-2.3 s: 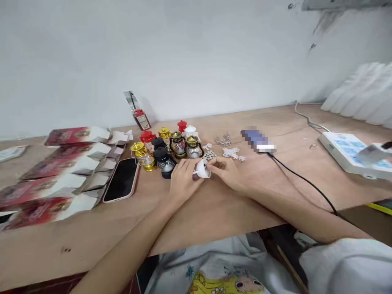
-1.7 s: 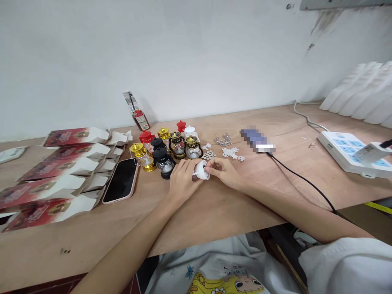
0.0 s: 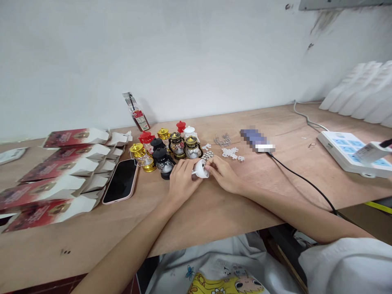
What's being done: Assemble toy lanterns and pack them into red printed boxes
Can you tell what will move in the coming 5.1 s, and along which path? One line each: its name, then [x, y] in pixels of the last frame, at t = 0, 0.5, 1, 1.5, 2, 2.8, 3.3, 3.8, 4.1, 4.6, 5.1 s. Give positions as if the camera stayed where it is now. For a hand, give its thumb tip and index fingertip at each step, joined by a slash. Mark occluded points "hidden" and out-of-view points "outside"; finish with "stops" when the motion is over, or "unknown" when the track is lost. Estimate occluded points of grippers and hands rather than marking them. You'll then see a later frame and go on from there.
left hand: [200, 173]/[200, 162] [201, 173]/[200, 162] [201, 173]/[201, 163] [201, 173]/[201, 162] [200, 175]/[202, 164] [199, 175]/[201, 164] [198, 176]/[201, 165] [198, 176]/[202, 165] [199, 176]/[202, 165] [197, 175]/[202, 164] [200, 170]/[209, 165]
right hand: [207, 165]/[208, 169] [206, 167]/[207, 169] [206, 167]/[207, 169] [208, 168]/[210, 169] [208, 170]/[208, 170] [208, 171]/[207, 171] [208, 172]/[207, 172] [208, 173]/[208, 172] [208, 173]/[208, 172] [207, 175]/[206, 172] [203, 171]/[208, 171]

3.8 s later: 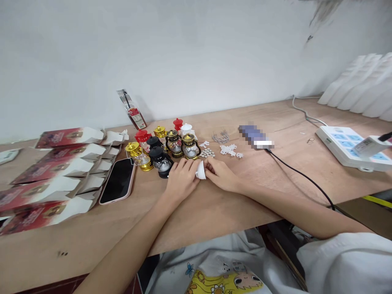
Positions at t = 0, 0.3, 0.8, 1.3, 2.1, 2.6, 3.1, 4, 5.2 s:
white toy lantern: [199, 170] [199, 170] [199, 170] [194, 167] stops
left hand: [196, 174]/[199, 163] [197, 174]/[200, 163] [195, 173]/[199, 162] [198, 168]/[207, 163] [200, 164]/[208, 161] [197, 165]/[205, 160] [197, 166]/[207, 162] stops
right hand: [206, 170]/[206, 170] [206, 171]/[206, 170] [205, 173]/[203, 170] [201, 169]/[206, 169] [203, 166]/[206, 169] [198, 184]/[202, 175] [204, 175]/[206, 172] [207, 166]/[210, 172] [205, 171]/[205, 171]

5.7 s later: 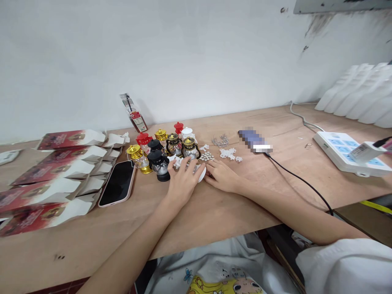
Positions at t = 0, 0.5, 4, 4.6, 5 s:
left hand: [192, 170]/[204, 165] [190, 171]/[204, 165] [196, 173]/[202, 167] [202, 176]/[193, 158] [200, 176]/[191, 162]

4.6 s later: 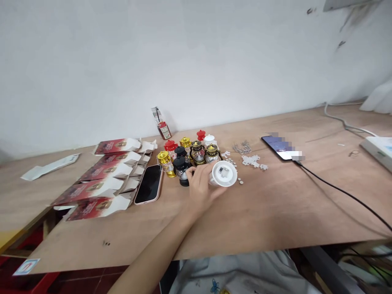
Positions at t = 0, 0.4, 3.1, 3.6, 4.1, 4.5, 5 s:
left hand: [227, 181]/[217, 163] [225, 181]/[217, 167] [221, 175]/[215, 166] [220, 177]/[216, 167] [220, 175]/[215, 166] [224, 179]/[220, 169] [225, 179]/[221, 169]

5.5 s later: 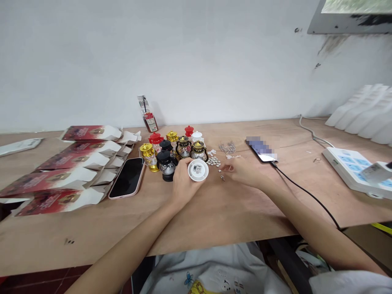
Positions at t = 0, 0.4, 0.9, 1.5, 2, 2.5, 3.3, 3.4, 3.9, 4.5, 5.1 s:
white toy lantern: [197, 170] [200, 172] [202, 173] [201, 172] [201, 173] [204, 175] [205, 178] [204, 177] stops
small white battery cover: hidden hidden hidden hidden hidden hidden hidden hidden hidden [220, 159] [208, 173]
silver button battery: [222, 179] [222, 179] [222, 179] [222, 179] [221, 180] [212, 170] hidden hidden hidden hidden hidden
left hand: [202, 174]/[193, 162] [205, 175]/[198, 163] [206, 177]/[200, 166] [205, 176]/[200, 164] [205, 175]/[202, 165] [208, 177]/[205, 168] [210, 178]/[207, 171] [209, 177]/[206, 170] stops
right hand: [227, 173]/[220, 172] [226, 177]/[219, 180] [214, 170]/[221, 169] [221, 169]/[218, 168] [226, 183]/[219, 185] [217, 171]/[218, 169] [215, 179]/[208, 183] [214, 179]/[208, 179] [232, 162]/[229, 162] [221, 163]/[223, 157] [213, 178]/[206, 181]

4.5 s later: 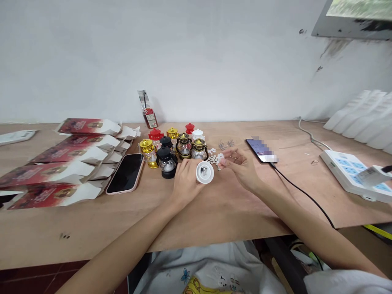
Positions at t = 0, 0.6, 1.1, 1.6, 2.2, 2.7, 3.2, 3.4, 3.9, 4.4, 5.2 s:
small white battery cover: [220, 158] [208, 170] [209, 173] [208, 173] [207, 172] [208, 172] [208, 172] [208, 173] [210, 174] stops
left hand: [207, 175]/[203, 165] [210, 174]/[204, 165] [210, 175]/[206, 168] [210, 174]/[206, 167] [211, 175]/[205, 165] [211, 175]/[205, 166] [210, 175]/[205, 165] [211, 176]/[206, 166] [212, 177]/[208, 168] [213, 180]/[210, 170] [211, 176]/[209, 167]
right hand: [221, 161]/[224, 156] [214, 176]/[207, 179] [211, 180]/[207, 182] [211, 179]/[206, 180] [212, 178]/[209, 179] [212, 176]/[209, 179] [209, 177]/[210, 168] [209, 178]/[208, 167] [211, 179]/[212, 182] [212, 182]/[212, 187] [210, 178]/[214, 170]

